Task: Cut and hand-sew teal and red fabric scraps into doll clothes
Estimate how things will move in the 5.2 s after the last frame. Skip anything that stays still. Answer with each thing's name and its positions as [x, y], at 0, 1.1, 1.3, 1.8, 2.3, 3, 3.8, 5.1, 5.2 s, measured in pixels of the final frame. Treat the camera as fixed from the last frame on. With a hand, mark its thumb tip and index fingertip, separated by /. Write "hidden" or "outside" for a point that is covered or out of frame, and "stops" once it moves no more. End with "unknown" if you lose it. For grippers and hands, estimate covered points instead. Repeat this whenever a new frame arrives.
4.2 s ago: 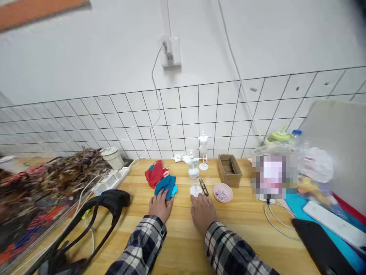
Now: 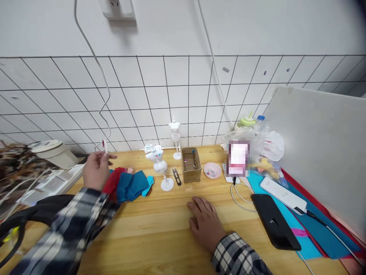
thin tape ring: [105, 149] [150, 248] [144, 236] [126, 244] [106, 253] stops
dark teal fabric piece: [132, 186] [132, 186] [132, 186] [136, 180] [131, 177] [172, 217] [167, 216] [173, 217] [169, 207]
black thread snips: [177, 176] [177, 176] [177, 176] [177, 176] [178, 182] [190, 195] [186, 205] [211, 183] [217, 181]
left hand: [111, 162]/[112, 161] [156, 254]/[158, 257] [149, 243]/[149, 242] [138, 200]/[136, 188] [125, 193]/[124, 186] [163, 216]/[160, 200] [161, 216]/[158, 197] [150, 236]/[159, 221] [149, 230]/[159, 216]
right hand: [193, 219]/[188, 204] [195, 222]/[190, 206] [194, 222]/[191, 206] [179, 200]/[178, 182] [179, 194]/[177, 191] [189, 200]/[183, 200] [176, 225]/[177, 203] [206, 191]/[208, 183] [208, 189]/[207, 185]

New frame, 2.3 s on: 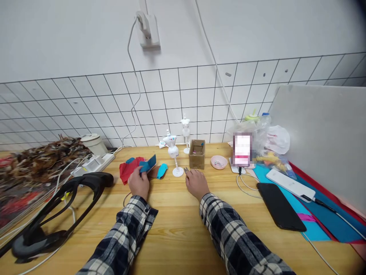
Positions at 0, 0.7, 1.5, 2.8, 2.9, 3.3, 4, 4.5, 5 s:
dark teal fabric piece: [148, 164] [181, 198] [177, 196] [181, 198] [178, 190] [177, 188] [176, 186] [183, 195] [183, 192]
black thread snips: [186, 171] [197, 180] [193, 187] [217, 171] [222, 168] [190, 196] [188, 205] [208, 191] [207, 190]
left hand: [144, 172]/[143, 167] [174, 186]/[171, 177] [172, 186]/[169, 176] [163, 200]/[170, 194] [163, 197]/[170, 192] [163, 196]/[172, 192] [167, 194]/[169, 183] [174, 197]/[179, 194] [176, 197]/[180, 191]
right hand: [187, 177]/[186, 176] [196, 178]/[191, 180] [184, 195]/[185, 183] [211, 173]/[214, 168] [213, 171]/[212, 169] [183, 199]/[182, 205] [186, 197]/[184, 211] [194, 191]/[200, 196] [195, 188]/[199, 191]

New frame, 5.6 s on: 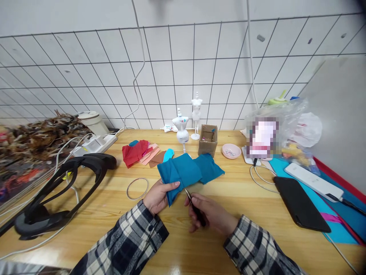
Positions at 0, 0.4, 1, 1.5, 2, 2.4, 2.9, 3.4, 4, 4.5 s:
black thread snips: [195, 208] [194, 212] [195, 211] [195, 211] [196, 210] [196, 208] [196, 207] [196, 205] [195, 203] [194, 199]
left hand: [181, 183]/[182, 172] [184, 183]/[184, 172] [184, 185]/[185, 179] [185, 185]/[186, 179] [185, 185]/[185, 176] [186, 187]/[186, 178] [188, 187]/[187, 178] [184, 180]/[185, 175] [186, 182]/[187, 177] [186, 184]/[187, 178]

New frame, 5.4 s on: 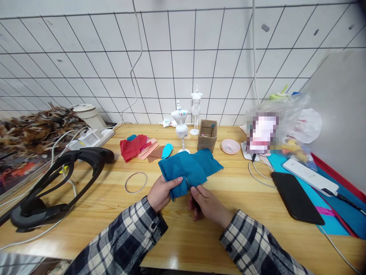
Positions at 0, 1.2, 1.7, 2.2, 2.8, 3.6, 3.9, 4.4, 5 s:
dark teal fabric piece: [189, 169] [190, 170] [190, 170] [188, 179] [186, 192] stops
black thread snips: [192, 193] [193, 193] [195, 192] [195, 191] [201, 190] [201, 186] [205, 186] [205, 185] [208, 184]
left hand: [184, 178]/[185, 169] [186, 179]/[188, 171] [187, 179]/[191, 175] [159, 178]/[175, 173] [180, 182]/[183, 177] [179, 176]/[181, 173] [187, 189]/[184, 170] [185, 183]/[183, 169] [183, 177]/[184, 172]
right hand: [190, 186]/[192, 200] [192, 185]/[193, 199] [192, 184]/[193, 197] [194, 187]/[191, 196] [194, 188]/[196, 199] [199, 186]/[201, 191] [198, 186]/[200, 191] [199, 185]/[206, 192] [202, 183]/[202, 188]

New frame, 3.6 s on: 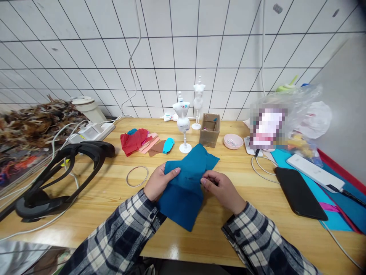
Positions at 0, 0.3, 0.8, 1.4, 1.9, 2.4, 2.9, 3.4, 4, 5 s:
left hand: [181, 170]/[182, 167] [188, 183]/[186, 165] [186, 177]/[184, 163] [184, 171]/[185, 167] [189, 182]/[187, 166] [190, 182]/[188, 166] [191, 187]/[190, 167] [188, 180]/[189, 167] stops

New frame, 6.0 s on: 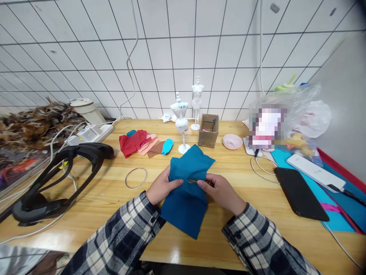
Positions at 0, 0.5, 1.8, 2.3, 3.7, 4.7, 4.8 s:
right hand: [198, 181]/[199, 187] [195, 183]/[194, 185] [194, 183]/[190, 179] [195, 182]/[191, 177] [195, 181]/[191, 177] stops

